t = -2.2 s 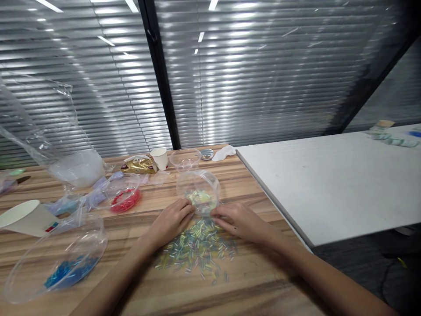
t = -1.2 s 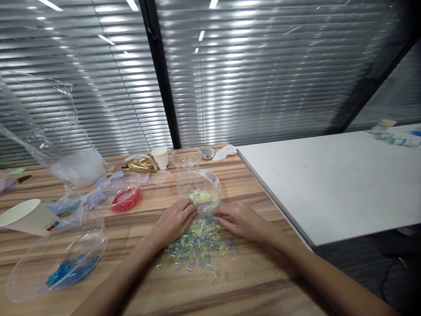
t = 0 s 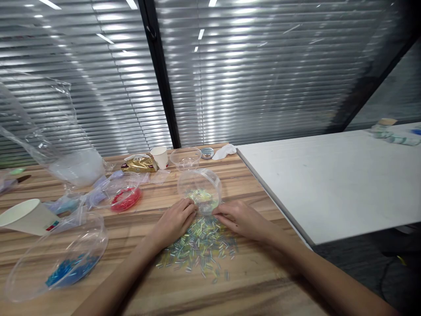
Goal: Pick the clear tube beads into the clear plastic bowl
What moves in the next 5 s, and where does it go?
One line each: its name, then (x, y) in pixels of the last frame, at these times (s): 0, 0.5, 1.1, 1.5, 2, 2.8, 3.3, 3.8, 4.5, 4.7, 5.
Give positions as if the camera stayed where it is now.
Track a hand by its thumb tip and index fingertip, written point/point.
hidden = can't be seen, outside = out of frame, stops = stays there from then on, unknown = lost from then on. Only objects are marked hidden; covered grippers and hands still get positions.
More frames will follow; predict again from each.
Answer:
right hand: (217, 217)/(215, 221) (217, 217)/(216, 221) (216, 217)/(216, 222) (216, 217)/(216, 222) (217, 216)/(216, 222) (218, 214)/(216, 219) (217, 213)/(212, 215) (217, 213)/(211, 214) (217, 210)/(211, 210) stops

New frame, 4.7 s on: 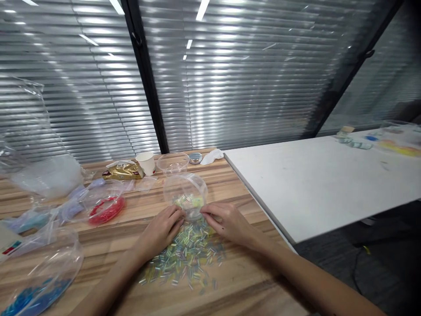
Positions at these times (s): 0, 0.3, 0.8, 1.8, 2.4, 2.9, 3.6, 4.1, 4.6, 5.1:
clear plastic bowl with pale tube beads: (186, 195) (185, 197) (186, 196) (188, 196) (187, 197) (190, 198) (189, 199) (190, 196) (190, 195) (197, 189)
left hand: (183, 222)/(186, 221) (182, 221)/(186, 221) (182, 221)/(186, 221) (182, 220)/(186, 219) (181, 220)/(185, 220) (182, 223)/(186, 223) (181, 225)/(186, 222) (180, 223)/(187, 220) (199, 253)/(201, 252) (212, 233)/(222, 229)
right hand: (205, 216)/(199, 216) (206, 214)/(199, 215) (206, 213)/(199, 215) (205, 217)/(199, 218) (205, 219)/(197, 221) (203, 224)/(196, 225) (206, 218)/(199, 220) (206, 218)/(200, 219) (209, 210)/(206, 212) (212, 205)/(208, 207)

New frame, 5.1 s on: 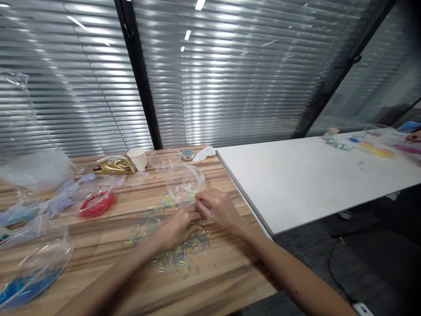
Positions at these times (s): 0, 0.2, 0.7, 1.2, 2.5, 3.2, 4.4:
clear plastic bowl with pale tube beads: (186, 185) (187, 184) (186, 185) (186, 184) (187, 184) (186, 186) (172, 193)
left hand: (200, 225)/(209, 221) (199, 223)/(207, 223) (196, 223)/(200, 222) (196, 220)/(199, 225) (189, 218)/(195, 226) (179, 193)/(182, 195) (175, 198)/(180, 201)
right hand: (200, 200)/(197, 201) (200, 199)/(197, 201) (199, 201)/(196, 202) (197, 203)/(195, 203) (199, 202)/(195, 203) (194, 207)/(192, 207) (191, 214)/(189, 218)

